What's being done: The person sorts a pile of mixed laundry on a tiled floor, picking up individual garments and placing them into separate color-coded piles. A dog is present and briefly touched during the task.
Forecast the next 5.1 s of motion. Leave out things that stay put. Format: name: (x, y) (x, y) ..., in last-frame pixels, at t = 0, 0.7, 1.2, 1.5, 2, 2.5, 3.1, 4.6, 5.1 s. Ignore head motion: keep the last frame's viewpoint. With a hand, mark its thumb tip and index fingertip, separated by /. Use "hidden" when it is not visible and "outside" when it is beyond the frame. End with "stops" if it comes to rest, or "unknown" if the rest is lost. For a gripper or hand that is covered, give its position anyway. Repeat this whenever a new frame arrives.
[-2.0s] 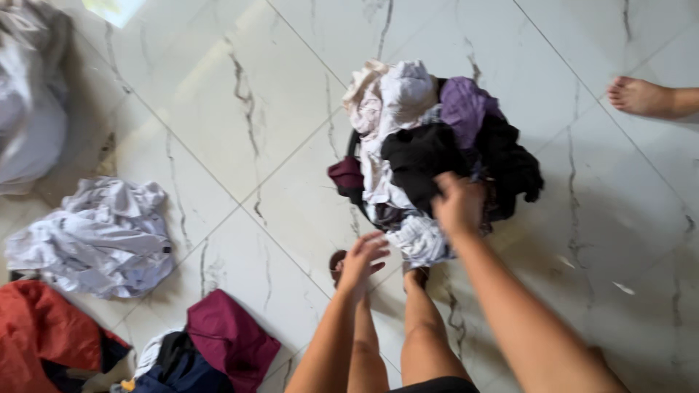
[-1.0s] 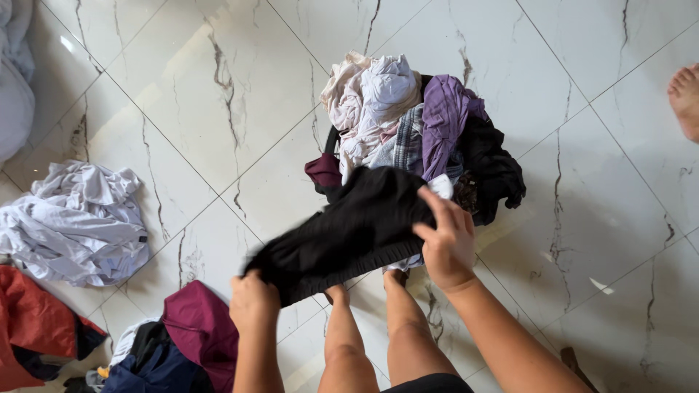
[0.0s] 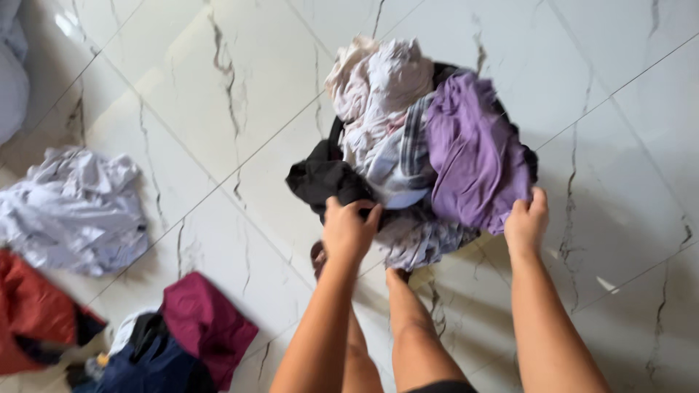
black shorts: (325, 183) (325, 198) (318, 214) (274, 239) (172, 269) (255, 321) hidden outside outside
light grey shorts with plaid waistband: (400, 158) (407, 169) (394, 222) (355, 230) (244, 285) (339, 321) (250, 363) outside (88, 384)
purple garment: (475, 158) (467, 163) (491, 201) stops
dusty pink underwear: (393, 124) (393, 124) (380, 172) (445, 162) (436, 160) (215, 159) stops
left hand: (377, 212)/(371, 208) (385, 240)/(384, 240) (353, 287)/(353, 286) (287, 309)/(286, 305) (179, 373)/(184, 345) outside/(276, 392) outside outside outside
right hand: (520, 201)/(525, 189) (473, 205)/(475, 187) (398, 163)/(405, 152) (494, 146)/(497, 154) (431, 178)/(442, 182) (374, 277)/(357, 255) (275, 277)/(232, 274) outside outside

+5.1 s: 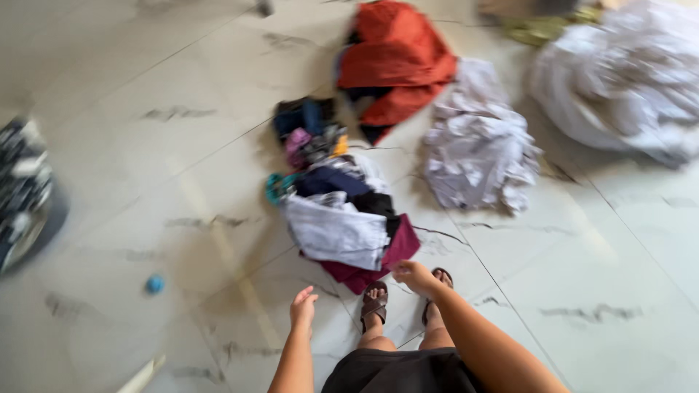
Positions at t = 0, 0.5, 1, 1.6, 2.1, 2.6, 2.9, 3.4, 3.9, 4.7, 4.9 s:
left hand: (318, 294)/(314, 283) (421, 287)/(423, 279) (496, 344)/(501, 342) outside/(483, 374) outside/(472, 390) outside outside outside outside outside outside
right hand: (395, 275)/(389, 267) (472, 342)/(470, 334) outside outside outside outside outside outside outside outside outside

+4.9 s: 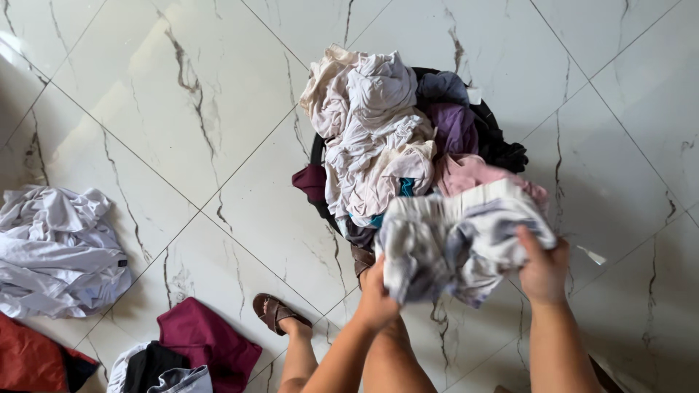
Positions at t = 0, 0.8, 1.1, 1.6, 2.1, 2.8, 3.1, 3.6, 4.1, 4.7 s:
dusty pink underwear: (481, 177) (481, 177) (481, 177) (481, 177) (481, 177) (580, 144) outside outside (354, 354) (105, 294)
grey and white tie-dye pants: (459, 242) (434, 229) (430, 222) (404, 222) (404, 222) (509, 224) (629, 224) hidden hidden hidden
white shirt: (369, 90) (374, 100) (369, 98) (291, 189) (182, 224) (95, 223) (144, 360) outside outside outside
pale pink camisole: (384, 177) (384, 177) (384, 177) (359, 158) (285, 213) hidden hidden hidden outside outside
left hand: (408, 282)/(406, 254) (377, 176)/(354, 138) (362, 157)/(352, 136) (280, 226)/(287, 214) (227, 246)/(233, 228) (204, 225)/(200, 201) (231, 250)/(199, 220) outside outside outside
right hand: (525, 232)/(521, 228) (449, 242)/(470, 213) (448, 239)/(464, 205) (436, 196)/(430, 190) (426, 198)/(437, 167) (545, 52)/(536, 30) outside outside (232, 27)/(234, 43) outside

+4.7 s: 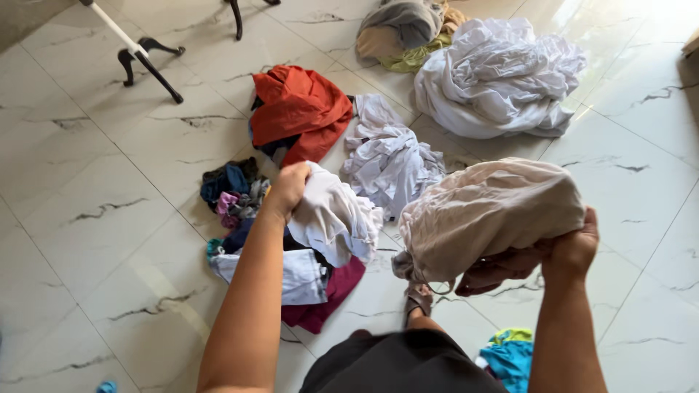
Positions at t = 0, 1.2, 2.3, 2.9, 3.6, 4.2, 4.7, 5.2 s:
dusty pink underwear: (500, 270) (479, 174) (490, 204) (484, 184) (422, 174) (378, 165) (432, 142) (429, 151)
grey and white tie-dye pants: hidden hidden (405, 155) (253, 151) (94, 201) (218, 268) stops
white shirt: (333, 216) (363, 152) stops
pale pink camisole: (491, 213) (471, 103) (462, 164) (473, 149) (410, 131) (352, 144) (303, 198) (318, 165)
left hand: (308, 167)/(316, 177) (433, 223)/(434, 224) (351, 115)/(355, 99) (180, 85)/(173, 59) outside (306, 186)/(288, 177) (273, 150)/(266, 134) (294, 120)/(290, 107)
right hand: (570, 210)/(571, 209) (548, 105)/(545, 107) (525, 119)/(518, 123) (538, 105)/(523, 111) (407, 81)/(402, 94) (340, 82)/(337, 83) (407, 69)/(407, 82) (446, 77)/(442, 86)

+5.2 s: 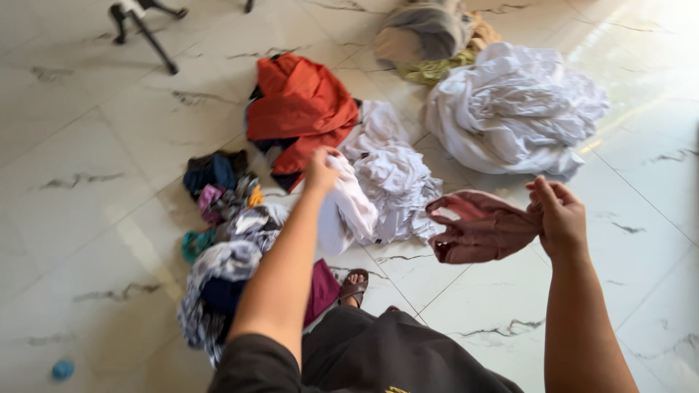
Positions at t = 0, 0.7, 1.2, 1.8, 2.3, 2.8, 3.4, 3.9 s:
dusty pink underwear: (483, 227) (450, 237) (311, 184) (225, 172) stops
pale pink camisole: (347, 205) (276, 77) (268, 75) stops
turquoise shorts with lime trim: (458, 385) (458, 385) (458, 385) (458, 385) (458, 385) (458, 385) (458, 385) (453, 304)
hot pink underwear: hidden hidden hidden hidden (464, 389) (464, 389) (458, 345) (454, 317)
left hand: (334, 168)/(332, 152) (310, 89)/(313, 82) (271, 151)/(269, 138) (312, 211)/(314, 201) (409, 283)/(416, 276) (418, 298)/(422, 295) (400, 286)/(414, 292) (424, 277)/(434, 273)
right hand: (542, 181)/(532, 187) (471, 157)/(458, 165) (362, 132)/(360, 133) (391, 235)/(389, 236) (426, 324)/(424, 323) outside (422, 365)/(426, 367) (417, 343)/(427, 350)

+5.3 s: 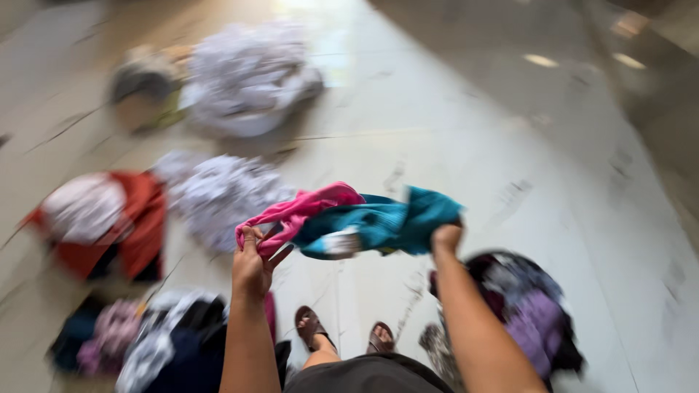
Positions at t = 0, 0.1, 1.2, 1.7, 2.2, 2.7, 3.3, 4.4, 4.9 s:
turquoise shorts with lime trim: (388, 224) (391, 221) (201, 208) (146, 212) (132, 217) (137, 210) (65, 296) (129, 247) hidden
hot pink underwear: (300, 214) (289, 219) (172, 348) (155, 330) (180, 315) (55, 308) (77, 290) (77, 290) hidden
left hand: (244, 228)/(261, 234) (228, 240)/(246, 246) (117, 359)/(125, 354) (85, 343)/(98, 333) (102, 304)/(113, 308) (6, 306)/outside (170, 310)/(173, 318) (232, 239)/(236, 236) (292, 183)/(298, 184)
right hand: (443, 208)/(437, 203) (450, 201)/(444, 198) (209, 176)/(207, 175) (147, 185)/(147, 189) (133, 195)/(134, 199) (139, 187)/(143, 189) (121, 290)/(114, 300) (284, 213)/(282, 213) (342, 218)/(340, 216)

